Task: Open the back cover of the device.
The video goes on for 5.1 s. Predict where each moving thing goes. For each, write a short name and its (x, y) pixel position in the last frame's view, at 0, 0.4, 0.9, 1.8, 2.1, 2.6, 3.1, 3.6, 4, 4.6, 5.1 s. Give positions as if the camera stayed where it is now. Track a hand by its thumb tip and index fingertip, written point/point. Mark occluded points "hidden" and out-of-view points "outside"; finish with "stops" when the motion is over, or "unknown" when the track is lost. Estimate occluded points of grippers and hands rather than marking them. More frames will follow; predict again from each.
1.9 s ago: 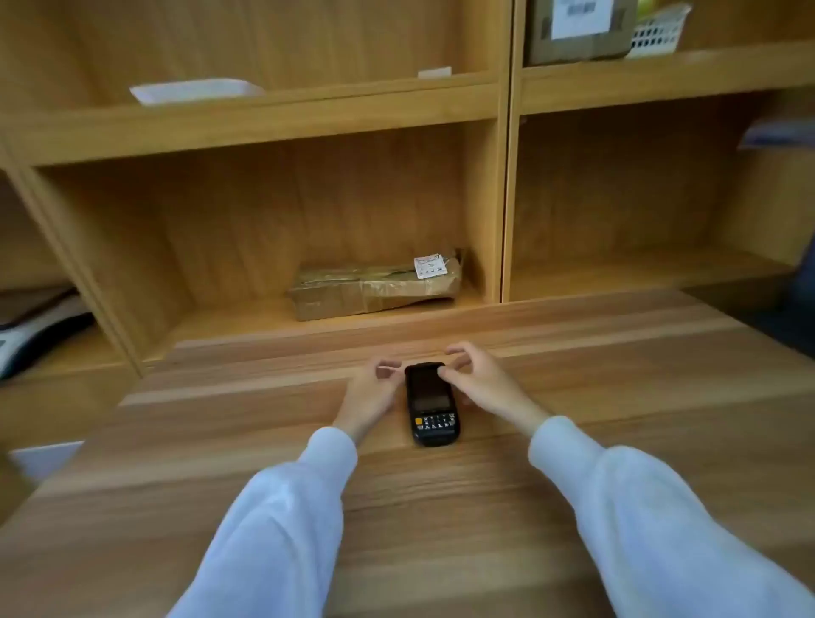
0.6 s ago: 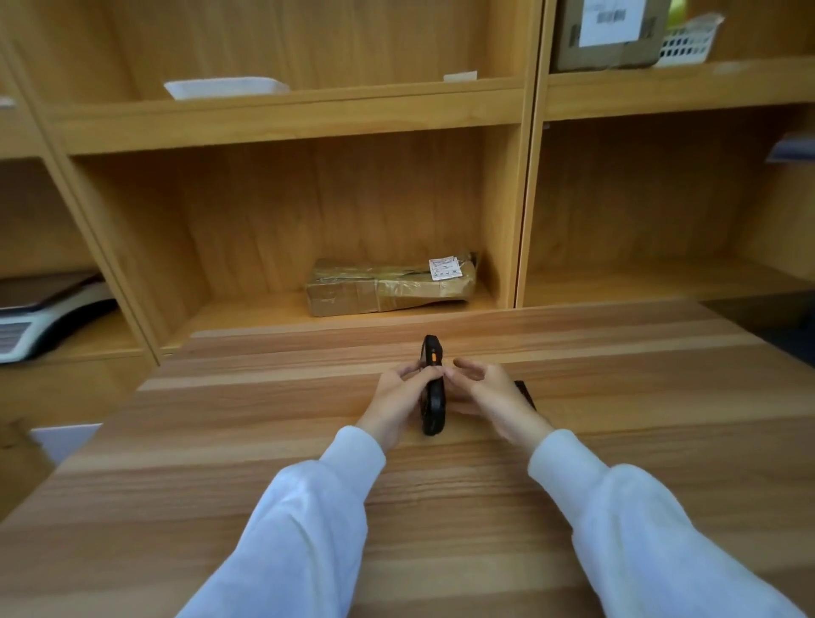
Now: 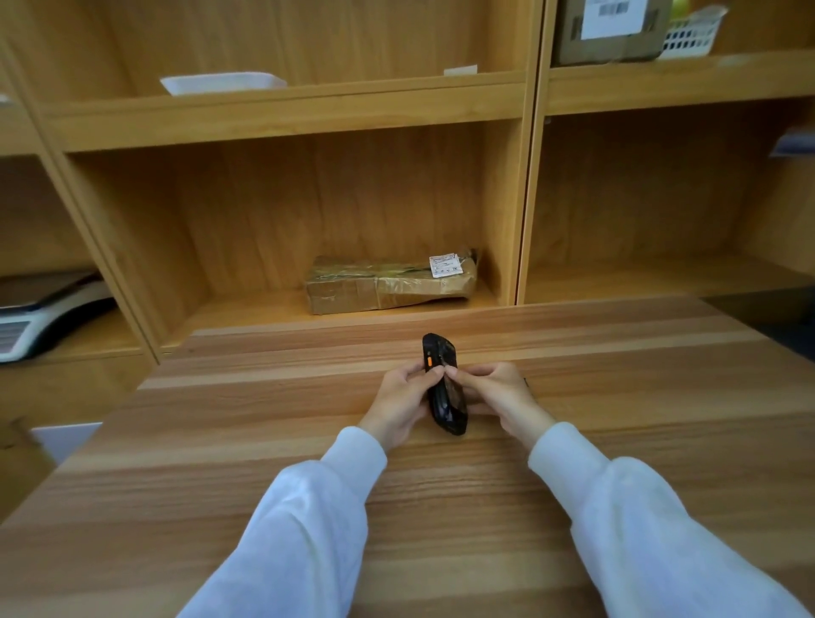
black handheld scanner: (444, 385) (441, 393) (443, 399) stops
back cover with brown mottled patch: (455, 390) (446, 395) (443, 399) stops
left hand: (442, 372)/(444, 363) (433, 382)/(423, 374) (437, 391)/(418, 387) (440, 386)/(430, 362) (440, 386)/(431, 362) (441, 386)/(430, 362) (441, 384)/(428, 361) (442, 384)/(430, 363) (440, 384)/(429, 362) (421, 377)/(427, 361) (420, 384)/(429, 362)
right hand: (444, 369)/(449, 372) (444, 384)/(461, 377) (440, 386)/(457, 382) (456, 375)/(450, 376) (454, 374)/(449, 376) (454, 372)/(451, 371) (453, 370)/(451, 370) (459, 384)/(450, 382) (462, 384)/(448, 377) (448, 372)/(448, 361) (446, 378)/(447, 365)

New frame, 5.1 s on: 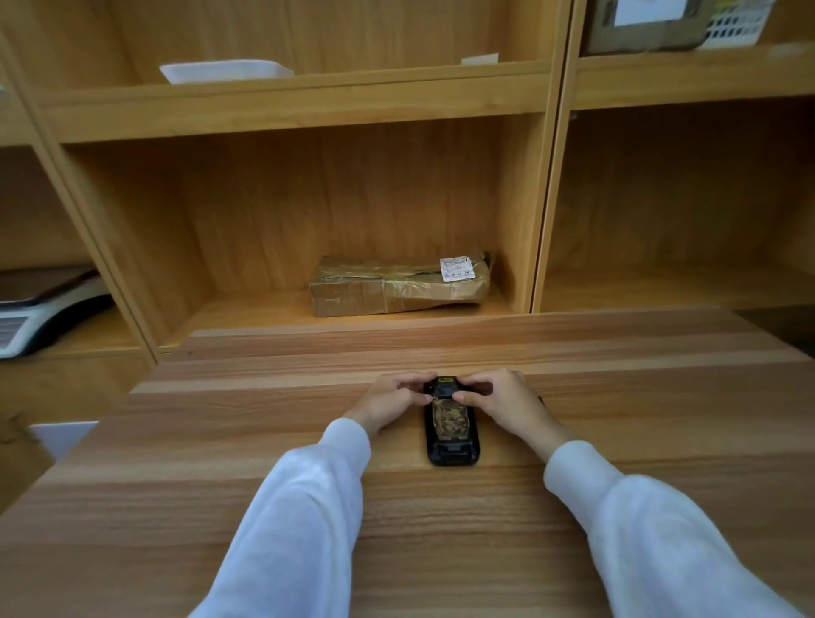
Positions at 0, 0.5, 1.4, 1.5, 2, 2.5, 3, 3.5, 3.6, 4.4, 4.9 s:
back cover with brown mottled patch: (451, 419) (450, 420) (451, 421) (451, 420) (449, 420) (447, 421) (445, 419) (445, 418) (444, 418) (450, 407) (422, 417)
left hand: (427, 399)/(436, 376) (425, 400)/(446, 370) (440, 395)/(444, 370) (430, 392)/(442, 370) (430, 395)/(441, 372) (429, 396)/(442, 372) (428, 397)/(439, 373) (422, 399)/(441, 377) (423, 397)/(441, 376) (423, 391)/(440, 372) (438, 438)/(429, 357)
right hand: (455, 394)/(456, 380) (456, 395)/(458, 378) (456, 397)/(456, 379) (456, 396)/(456, 379) (455, 396)/(456, 380) (448, 387)/(445, 397) (450, 385)/(443, 390) (457, 385)/(445, 385) (453, 377)/(444, 386) (451, 365)/(447, 366) (430, 367)/(437, 362)

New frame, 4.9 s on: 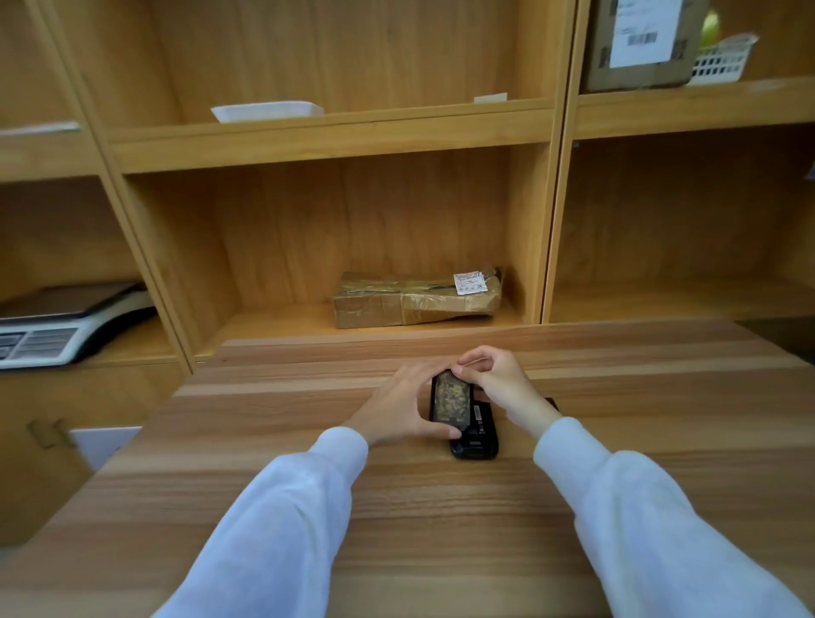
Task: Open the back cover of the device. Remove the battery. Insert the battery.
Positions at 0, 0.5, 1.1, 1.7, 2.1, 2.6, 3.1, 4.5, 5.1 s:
back cover with brown mottled patch: (452, 401) (402, 408) (373, 426) (374, 424) (384, 419) stops
black battery with label: (478, 418) (478, 418) (478, 418) (478, 418) (471, 418) (470, 415) (474, 412) (419, 419) (427, 422)
left hand: (461, 430)/(451, 359) (413, 432)/(404, 377) (380, 450)/(378, 399) (386, 431)/(379, 391) (431, 414)/(432, 393) (475, 428)/(470, 398) (475, 433)/(475, 391) (422, 439)/(427, 397) (441, 422)/(449, 392)
right hand: (451, 369)/(457, 364) (461, 375)/(458, 372) (482, 375)/(476, 375) (476, 405)/(476, 399) (482, 432)/(476, 409) (480, 438)/(479, 397) (481, 428)/(484, 392) (499, 408)/(492, 391) (550, 434)/(542, 407)

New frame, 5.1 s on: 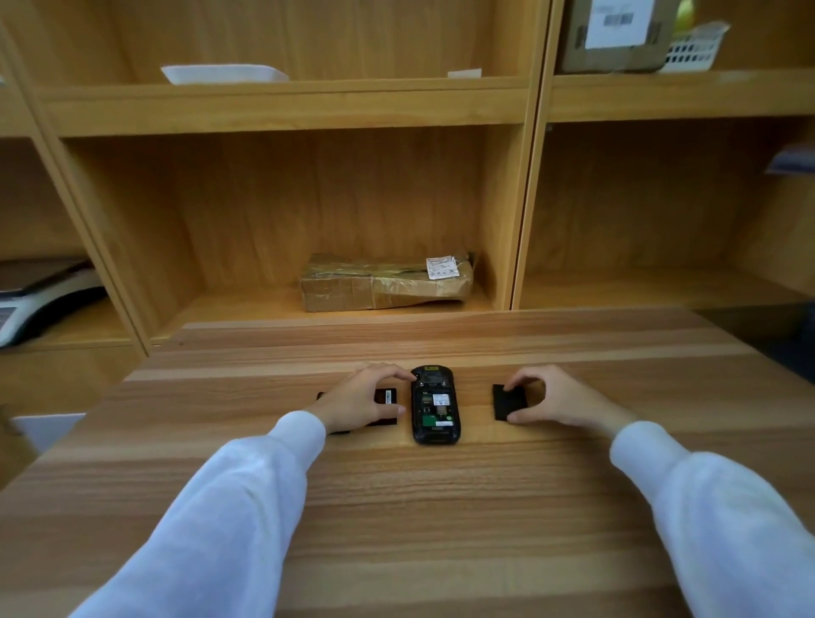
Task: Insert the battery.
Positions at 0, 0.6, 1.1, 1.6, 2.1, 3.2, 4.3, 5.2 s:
black battery with label: (511, 401) (449, 398) (435, 405) (436, 404) stops
left hand: (404, 407)/(413, 377) (405, 411)/(416, 379) (392, 393)/(418, 380) (404, 390)/(421, 383) (407, 395)/(420, 384) (417, 398)/(419, 384) (427, 413)/(419, 382) (421, 409)/(418, 379)
right hand: (511, 418)/(505, 391) (447, 409)/(445, 388) (432, 418)/(429, 396) (434, 417)/(432, 395) (434, 417)/(430, 397) (434, 416)/(429, 394) (437, 413)/(438, 385) (428, 412)/(433, 386)

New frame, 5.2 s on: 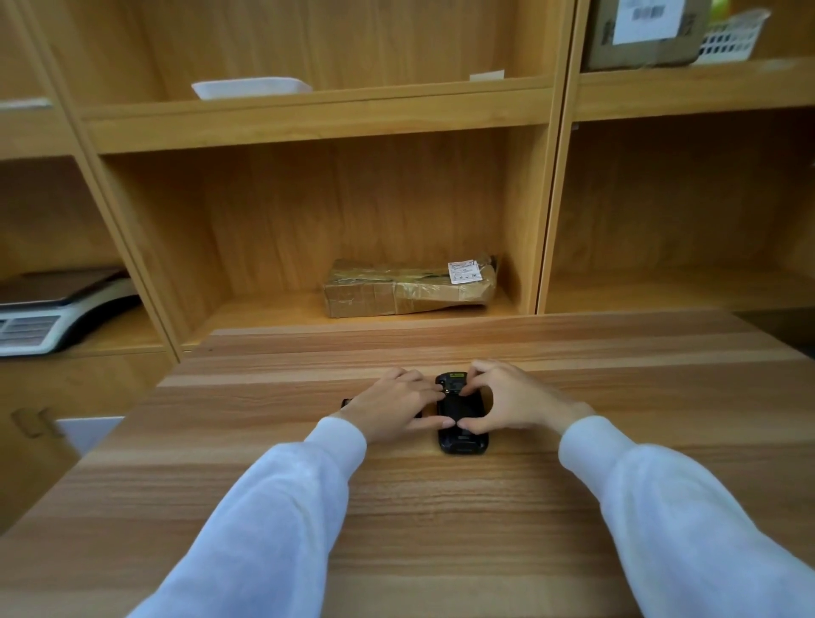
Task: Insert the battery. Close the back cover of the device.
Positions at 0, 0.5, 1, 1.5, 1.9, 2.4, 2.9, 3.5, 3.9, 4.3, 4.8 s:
back cover with brown mottled patch: (349, 406) (349, 406) (349, 406) (349, 406) (349, 406) (349, 406) (349, 406) (349, 406) (357, 419) (358, 418) (375, 394)
black battery with label: (462, 408) (459, 406) (457, 384) (458, 397) (462, 409) stops
left hand: (448, 419)/(444, 387) (456, 428)/(450, 385) (468, 412)/(453, 366) (473, 422)/(464, 357) (469, 430)/(462, 384) (466, 427)/(465, 402) (465, 426)/(461, 405) (460, 424)/(461, 405) (376, 440)/(378, 389) (360, 446)/(362, 390) (385, 415)/(379, 361)
right hand: (456, 421)/(459, 394) (462, 415)/(463, 391) (466, 392)/(458, 371) (469, 397)/(469, 372) (469, 412)/(464, 394) (471, 426)/(465, 404) (471, 424)/(466, 405) (469, 417)/(463, 400) (469, 401)/(459, 388) (467, 403)/(456, 391) (477, 389)/(467, 376)

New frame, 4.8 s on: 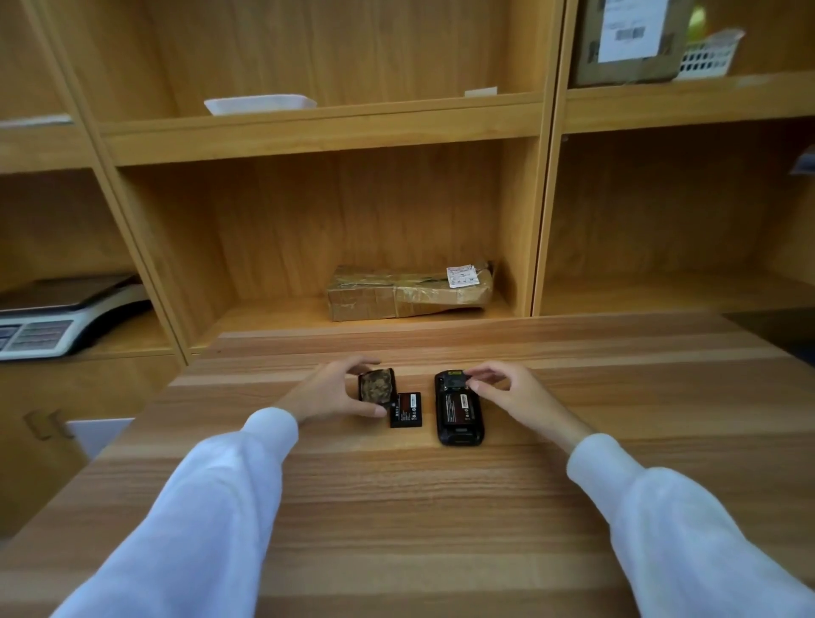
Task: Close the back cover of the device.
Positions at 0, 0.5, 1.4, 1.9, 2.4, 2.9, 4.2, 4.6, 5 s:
back cover with brown mottled patch: (377, 389) (465, 395) (460, 396) (460, 399) (460, 406) stops
left hand: (387, 408)/(381, 359) (472, 422)/(468, 349) (460, 421)/(449, 367) (458, 420)/(446, 368) (463, 419)/(443, 377) (463, 420)/(453, 383) (456, 389)/(461, 382) stops
right hand: (473, 384)/(464, 372) (464, 398)/(466, 364) (461, 402)/(463, 366) (465, 391)/(463, 368) (462, 398)/(463, 380) (462, 398)/(464, 384) (466, 387)/(467, 383) stops

